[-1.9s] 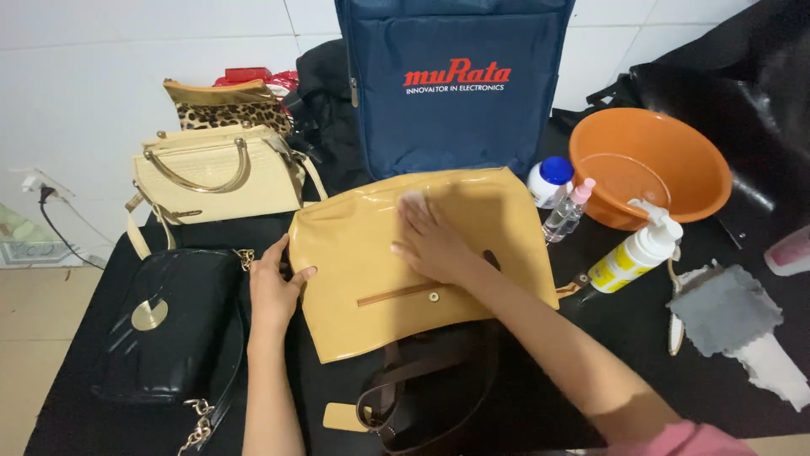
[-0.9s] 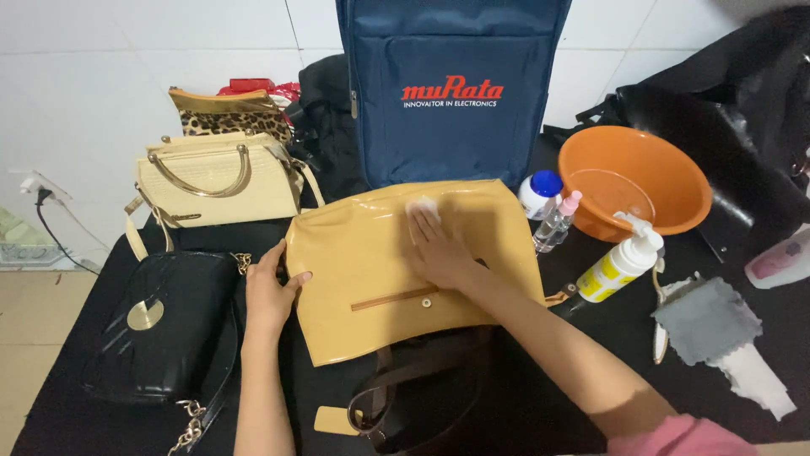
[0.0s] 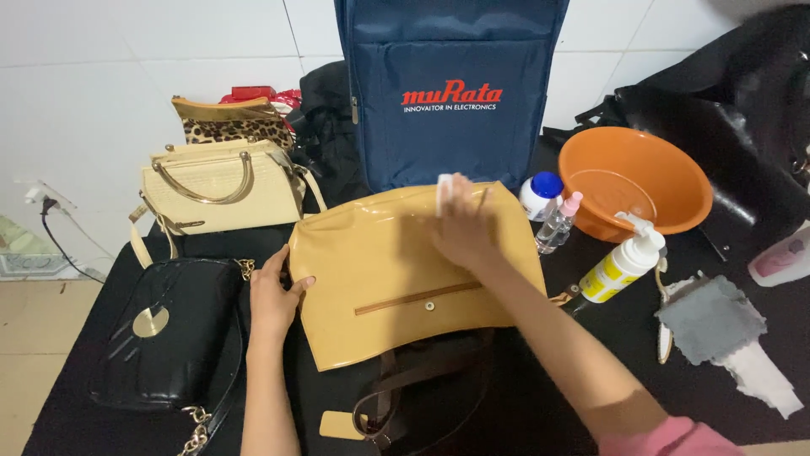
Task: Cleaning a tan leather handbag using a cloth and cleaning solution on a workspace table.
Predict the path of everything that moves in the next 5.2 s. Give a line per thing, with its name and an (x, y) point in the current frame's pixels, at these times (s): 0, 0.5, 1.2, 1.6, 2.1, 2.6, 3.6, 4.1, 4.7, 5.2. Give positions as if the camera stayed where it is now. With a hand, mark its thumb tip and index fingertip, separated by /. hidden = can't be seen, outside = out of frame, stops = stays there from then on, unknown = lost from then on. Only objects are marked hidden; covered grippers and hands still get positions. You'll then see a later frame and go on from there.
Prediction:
small white wiping cloth: (447, 191) (425, 239) (449, 246) (465, 238) (521, 244) (478, 292) (534, 266) (494, 226) (439, 190) (437, 258)
right hand: (429, 223)/(444, 183) (418, 271)/(412, 238) (441, 272)/(437, 252) (452, 267)/(452, 246) (501, 274)/(509, 237) (441, 333)/(465, 286) (518, 292)/(529, 261) (468, 256)/(474, 223) (421, 236)/(425, 193) (422, 296)/(420, 258)

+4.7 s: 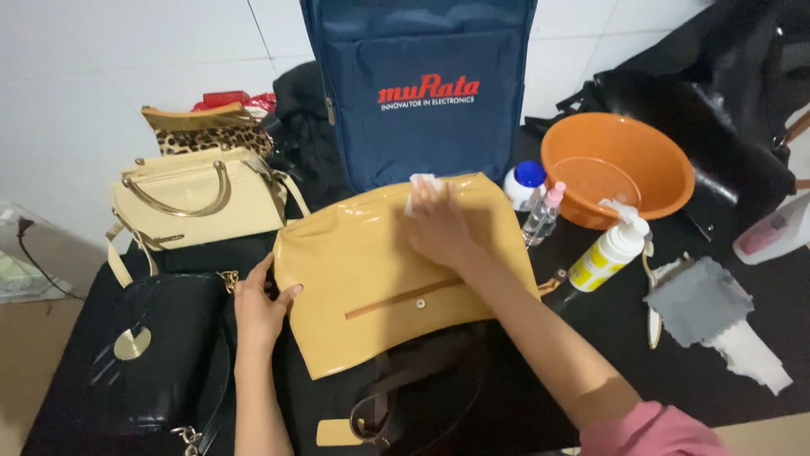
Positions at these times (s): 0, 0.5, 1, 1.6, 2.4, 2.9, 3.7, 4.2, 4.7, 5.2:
small white wiping cloth: (421, 189) (424, 259) (398, 233) (398, 201) (452, 181) (471, 183) (428, 264) (411, 246) (458, 200) (466, 200)
right hand: (407, 236)/(408, 192) (410, 298)/(406, 259) (376, 270)/(382, 236) (390, 234)/(392, 206) (427, 201)/(446, 173) (439, 213)/(460, 179) (415, 303)/(411, 266) (405, 275)/(397, 253) (393, 211)/(422, 195) (434, 213)/(471, 191)

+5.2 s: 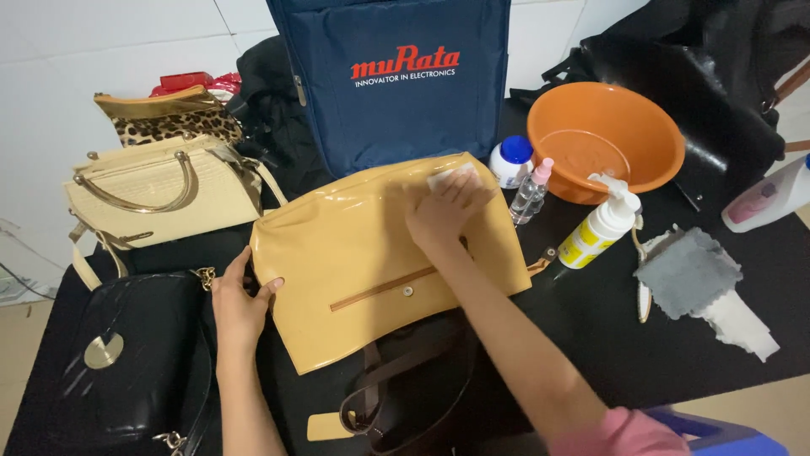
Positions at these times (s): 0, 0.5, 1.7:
small white wiping cloth: (453, 179) (459, 186) (541, 287)
left hand: (281, 283)/(247, 252) (281, 280)/(247, 252) (496, 309)/(495, 297)
right hand: (420, 194)/(458, 169) (422, 205)/(459, 182) (545, 303)/(542, 245)

